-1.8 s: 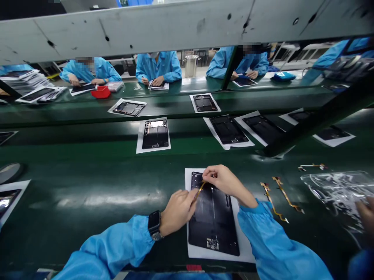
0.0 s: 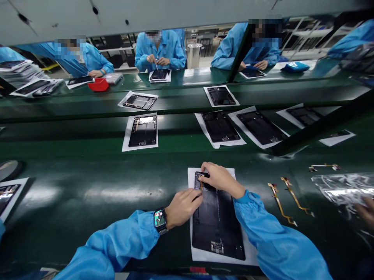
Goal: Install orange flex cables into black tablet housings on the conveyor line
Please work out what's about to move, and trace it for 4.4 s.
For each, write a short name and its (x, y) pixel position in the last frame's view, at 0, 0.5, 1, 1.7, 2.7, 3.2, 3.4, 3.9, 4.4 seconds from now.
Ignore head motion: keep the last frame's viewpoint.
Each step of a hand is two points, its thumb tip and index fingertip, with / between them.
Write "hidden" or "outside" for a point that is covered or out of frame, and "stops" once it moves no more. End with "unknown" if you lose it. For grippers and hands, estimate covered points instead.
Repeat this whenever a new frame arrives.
thin brown pry tool: hidden hidden hidden hidden (207, 202) (198, 202) (201, 205) stops
left hand: (199, 201)/(202, 198) (201, 204)/(202, 202) (200, 204)/(202, 202) (205, 210)/(203, 202) (195, 225)/(202, 211) stops
right hand: (201, 177)/(203, 172) (200, 176)/(204, 171) (200, 176)/(204, 171) (200, 176)/(204, 171) (209, 204)/(206, 204) (200, 204)/(199, 206) (203, 205)/(200, 204) (199, 206)/(199, 205) (202, 205)/(203, 207)

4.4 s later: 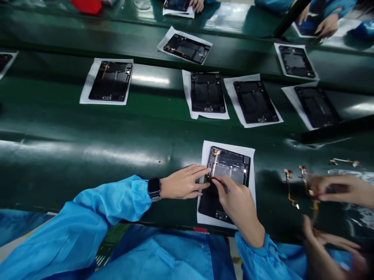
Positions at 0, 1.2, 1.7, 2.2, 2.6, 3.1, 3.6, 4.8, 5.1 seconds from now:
black tablet housing on white sheet: (225, 185) (225, 185) (175, 124) (145, 85) (93, 80) stops
black tablet housing on white sheet: (207, 93) (207, 93) (207, 93) (207, 93) (207, 93) (201, 96) (210, 187) (204, 191) (204, 191)
orange flex cable: (214, 164) (212, 164) (160, 109) (134, 72) (82, 72) stops
orange flex cable: (290, 190) (290, 190) (290, 190) (290, 190) (279, 193) (282, 195) (320, 231) (193, 170) (192, 170)
thin brown pry tool: (215, 179) hidden hidden hidden hidden hidden (333, 222) hidden hidden
left hand: (201, 195)/(209, 186) (214, 145)/(213, 146) (165, 88)/(163, 89) (171, 83)/(170, 77) (173, 114)/(179, 111) (186, 120)/(188, 120) (204, 227)/(202, 224) (189, 182)/(192, 177) (188, 185)/(193, 177)
right hand: (217, 181)/(215, 182) (217, 182)/(210, 167) (264, 195)/(249, 186) unknown

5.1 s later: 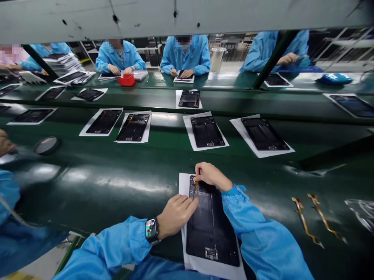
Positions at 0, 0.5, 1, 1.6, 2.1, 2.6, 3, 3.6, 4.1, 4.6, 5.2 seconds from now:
thin brown pry tool: hidden hidden hidden hidden hidden hidden hidden hidden hidden (227, 210) (199, 209)
left hand: (193, 207)/(198, 200) (195, 208)/(196, 205) (195, 208)/(198, 205) (195, 210)/(198, 207) (195, 211)/(198, 207) (194, 208)/(200, 205) (196, 210)/(199, 206) (197, 210)/(198, 207) (197, 211)/(200, 201) (192, 219)/(198, 207) (189, 213)/(196, 211)
right hand: (195, 180)/(198, 177) (192, 177)/(199, 176) (195, 181)/(198, 177) (196, 182)/(201, 176) (196, 182)/(201, 175) (196, 181)/(201, 175) (196, 181)/(201, 175) (196, 181)/(201, 175) (201, 177)/(201, 176) (219, 209)/(218, 210) (202, 211)/(200, 212)

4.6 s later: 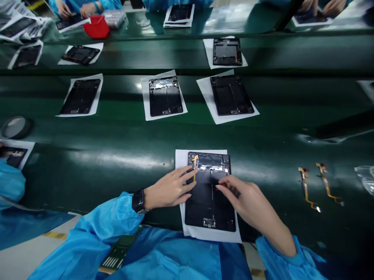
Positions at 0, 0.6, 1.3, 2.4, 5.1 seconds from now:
black tablet housing on white sheet: (165, 96) (165, 96) (165, 96) (165, 96) (136, 93)
orange flex cable: (195, 169) (172, 174) (155, 173) (151, 176) (254, 71)
orange flex cable: (307, 191) (307, 191) (307, 191) (307, 191) (264, 165)
thin brown pry tool: (228, 186) (197, 185) (198, 188) (190, 188) hidden
left hand: (190, 195)/(196, 184) (186, 190)/(194, 188) (190, 198)/(193, 164) (190, 196)/(193, 165) (145, 114)/(144, 109)
right hand: (220, 186)/(218, 186) (201, 188)/(198, 188) (197, 190)/(195, 187) (192, 189)/(191, 190) (298, 175)/(292, 170)

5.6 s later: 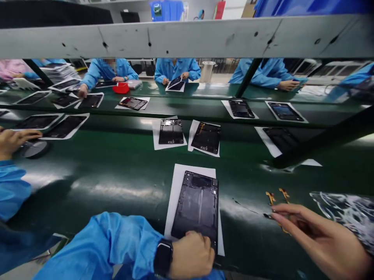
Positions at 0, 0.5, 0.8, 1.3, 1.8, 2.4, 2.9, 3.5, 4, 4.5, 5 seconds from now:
orange flex cable: (251, 210) (201, 199) (188, 184) stops
thin brown pry tool: (304, 226) (223, 190) hidden hidden hidden hidden hidden hidden hidden hidden (207, 186)
left hand: (207, 256)/(204, 252) (198, 211)/(201, 191) (181, 193)/(184, 192) (184, 193)/(188, 190) (185, 195)/(189, 192) (185, 195)/(189, 193) (186, 199)/(188, 197) (186, 198)/(189, 196) (186, 199)/(188, 198) (189, 203)/(188, 199) (185, 204)/(189, 194)
right hand: (273, 217)/(273, 210) (209, 187)/(205, 188) (194, 176)/(193, 178) (189, 175)/(190, 173) (190, 177)/(193, 172) (190, 175)/(193, 172) (191, 177)/(194, 172) (191, 176)/(194, 171) (190, 176)/(194, 171) (191, 176)/(194, 172) (203, 186)/(201, 189)

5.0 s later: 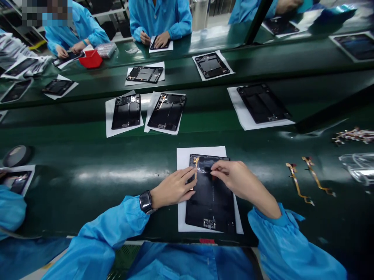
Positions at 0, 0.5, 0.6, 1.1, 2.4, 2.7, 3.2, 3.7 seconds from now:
thin brown pry tool: (217, 170) (213, 183) (208, 185) (193, 185) (201, 186) (195, 188) hidden hidden
left hand: (194, 191)/(197, 181) (191, 194)/(197, 183) (191, 194)/(196, 183) (189, 197)/(190, 174) (188, 190)/(193, 174) (190, 195)/(192, 172) stops
right hand: (212, 171)/(211, 174) (209, 184)/(208, 183) (206, 185)/(204, 185) (195, 187)/(195, 188) (202, 188)/(200, 187) (194, 188)/(192, 188) stops

